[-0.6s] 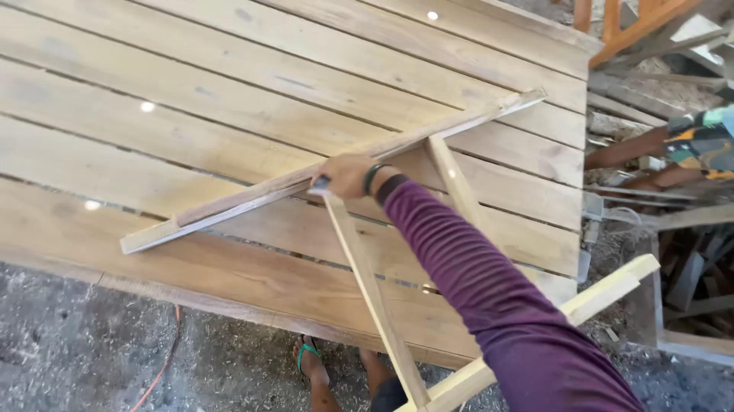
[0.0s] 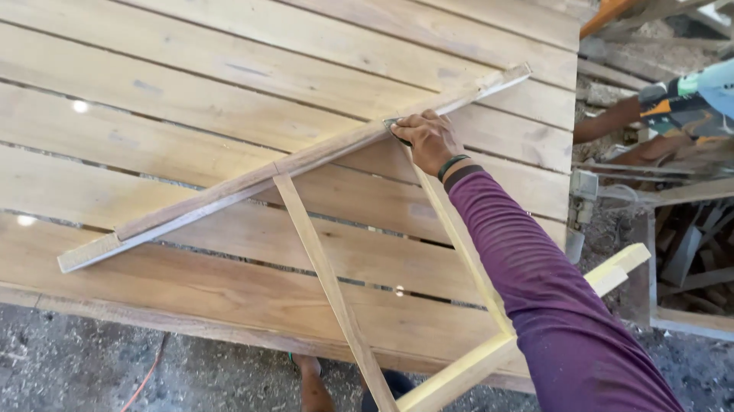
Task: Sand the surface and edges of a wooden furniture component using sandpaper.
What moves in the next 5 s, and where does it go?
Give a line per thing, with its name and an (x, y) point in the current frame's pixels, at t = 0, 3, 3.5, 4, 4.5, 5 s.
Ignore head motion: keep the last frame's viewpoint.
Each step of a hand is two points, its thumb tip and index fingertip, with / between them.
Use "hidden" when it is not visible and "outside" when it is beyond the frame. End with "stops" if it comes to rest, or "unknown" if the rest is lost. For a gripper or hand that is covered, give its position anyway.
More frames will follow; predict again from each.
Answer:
plain dark metal scraper: (396, 128) hidden (514, 144) outside outside outside
right hand: (412, 136)/(394, 130) (485, 92)/(473, 85) (519, 144)/(512, 127) outside/(465, 404) outside outside

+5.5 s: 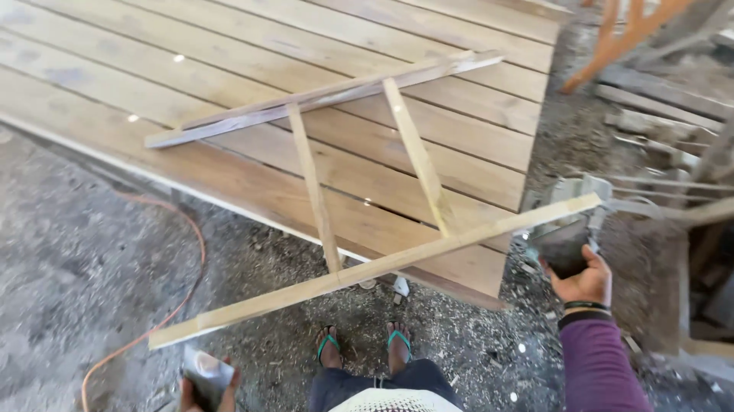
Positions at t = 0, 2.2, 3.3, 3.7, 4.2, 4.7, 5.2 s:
ladder-shaped wooden frame: (313, 185) (325, 45) (326, 54) (326, 54) (315, 47) (339, 99) (335, 98)
metal scraper with a blob of pink putty: (208, 375) outside (173, 136) (49, 68) (158, 161) (178, 184) (188, 187)
plain dark metal scraper: (562, 246) (646, 134) (188, 119) hidden hidden hidden hidden
left hand: (177, 379)/(191, 358) outside (147, 125)/(180, 128) (10, 60)/(17, 56) (156, 140)/(175, 129) (184, 161)/(197, 167) (187, 166)/(197, 178)
right hand: (586, 247)/(574, 232) (673, 166)/(665, 151) (183, 157)/(164, 131) (249, 150)/(237, 141) (271, 154)/(262, 146) (290, 182)/(290, 173) (283, 172)/(288, 176)

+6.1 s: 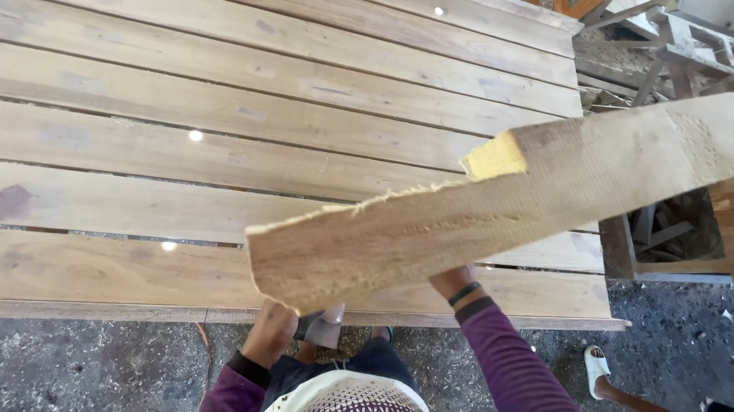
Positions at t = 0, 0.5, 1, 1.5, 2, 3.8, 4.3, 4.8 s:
ladder-shaped wooden frame: (516, 195) (523, 191) (538, 217) (478, 225) (512, 186) hidden hidden outside
metal scraper with a blob of pink putty: (321, 327) (316, 320) (303, 306) (284, 347) (260, 290) hidden hidden (662, 227)
left hand: (304, 298)/(314, 297) (302, 287)/(317, 294) (285, 280)/(305, 277) (229, 312)/(243, 294) (232, 290)/(267, 272) unknown
right hand: (423, 255)/(420, 250) (435, 237)/(442, 219) (391, 237)/(397, 221) (343, 270)/(339, 257) (523, 288)/(508, 269) (611, 171)/(604, 166) (576, 186)/(565, 183) (608, 177)/(592, 168)

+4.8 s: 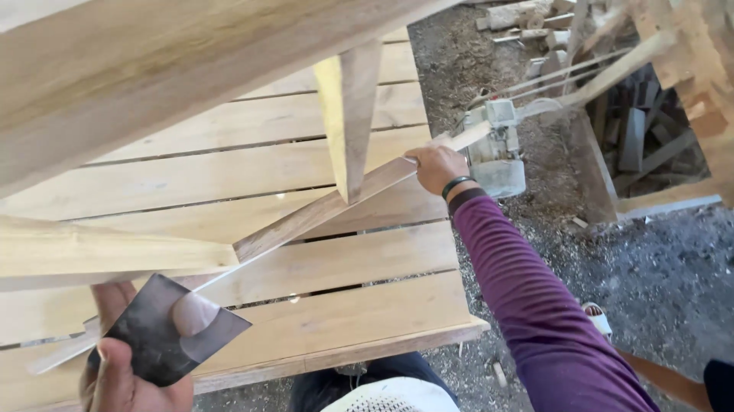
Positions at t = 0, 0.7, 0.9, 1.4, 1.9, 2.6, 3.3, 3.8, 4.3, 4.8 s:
ladder-shaped wooden frame: (97, 252) (53, 244) (63, 245) (84, 252) (80, 247) (77, 244) (62, 244) (69, 247) stops
metal scraper with a blob of pink putty: (174, 330) (139, 344) (132, 348) (112, 360) (83, 370) (99, 369) stops
plain dark metal scraper: hidden (313, 217) (313, 216) (312, 214) (286, 233) (247, 260) (253, 241) (269, 232) (264, 238) (281, 231)
left hand: (91, 359)/(102, 255) (60, 352)/(110, 278) (56, 350)/(110, 280) (43, 348)/(101, 285) (17, 354)/(88, 280) (23, 350)/(107, 291) (15, 352)/(103, 284) (14, 355)/(103, 287) (21, 353)/(109, 295) (13, 353)/(104, 288)
right hand: (421, 164)/(405, 156) (328, 231)/(311, 219) (317, 226)/(312, 207) (316, 238)/(295, 224) (325, 209)/(329, 200) (259, 269)/(246, 255) (271, 252)/(262, 240) (268, 252)/(253, 239) (272, 245)/(267, 228) (291, 237)/(277, 230)

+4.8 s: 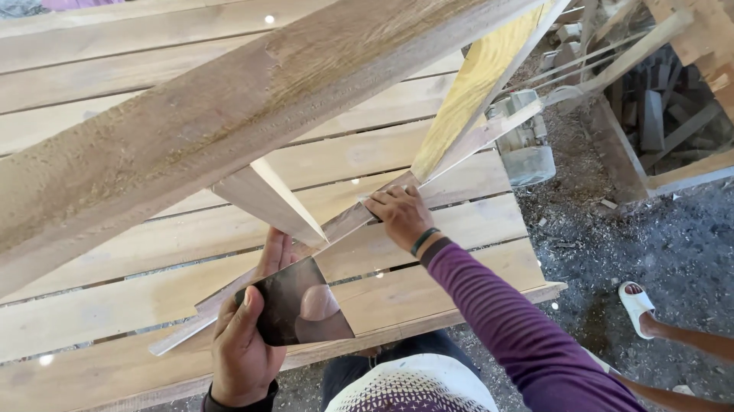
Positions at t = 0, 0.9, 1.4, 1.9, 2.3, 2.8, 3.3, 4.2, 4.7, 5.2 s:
ladder-shaped wooden frame: (266, 200) (268, 201) (267, 203) (258, 198) (249, 204) (243, 210) (221, 209) (306, 208) (313, 236) (313, 238)
metal scraper with a blob of pink putty: (299, 304) (301, 304) (300, 304) (306, 302) (313, 300) (349, 274) (323, 238) (318, 197) (321, 230) (252, 273)
plain dark metal scraper: (372, 208) (383, 215) (361, 222) (337, 228) (347, 230) (467, 220) (465, 150) (444, 167) (435, 192) (519, 193)
left hand: (248, 286)/(283, 242) (250, 284)/(291, 252) (249, 284)/(286, 247) (255, 285)/(287, 240) (263, 285)/(288, 240) (313, 272)/(287, 223) (283, 243)/(297, 231) (290, 179)/(303, 178) (295, 218)/(308, 215) (211, 274)/(230, 257)
right hand: (382, 213)/(367, 208) (399, 223)/(388, 203) (361, 209)/(358, 208) (348, 228)/(336, 230) (352, 242)/(347, 241) (477, 216)/(459, 206) (475, 136)/(469, 123) (450, 152)/(437, 152) (442, 182)/(432, 180) (537, 186)/(524, 172)

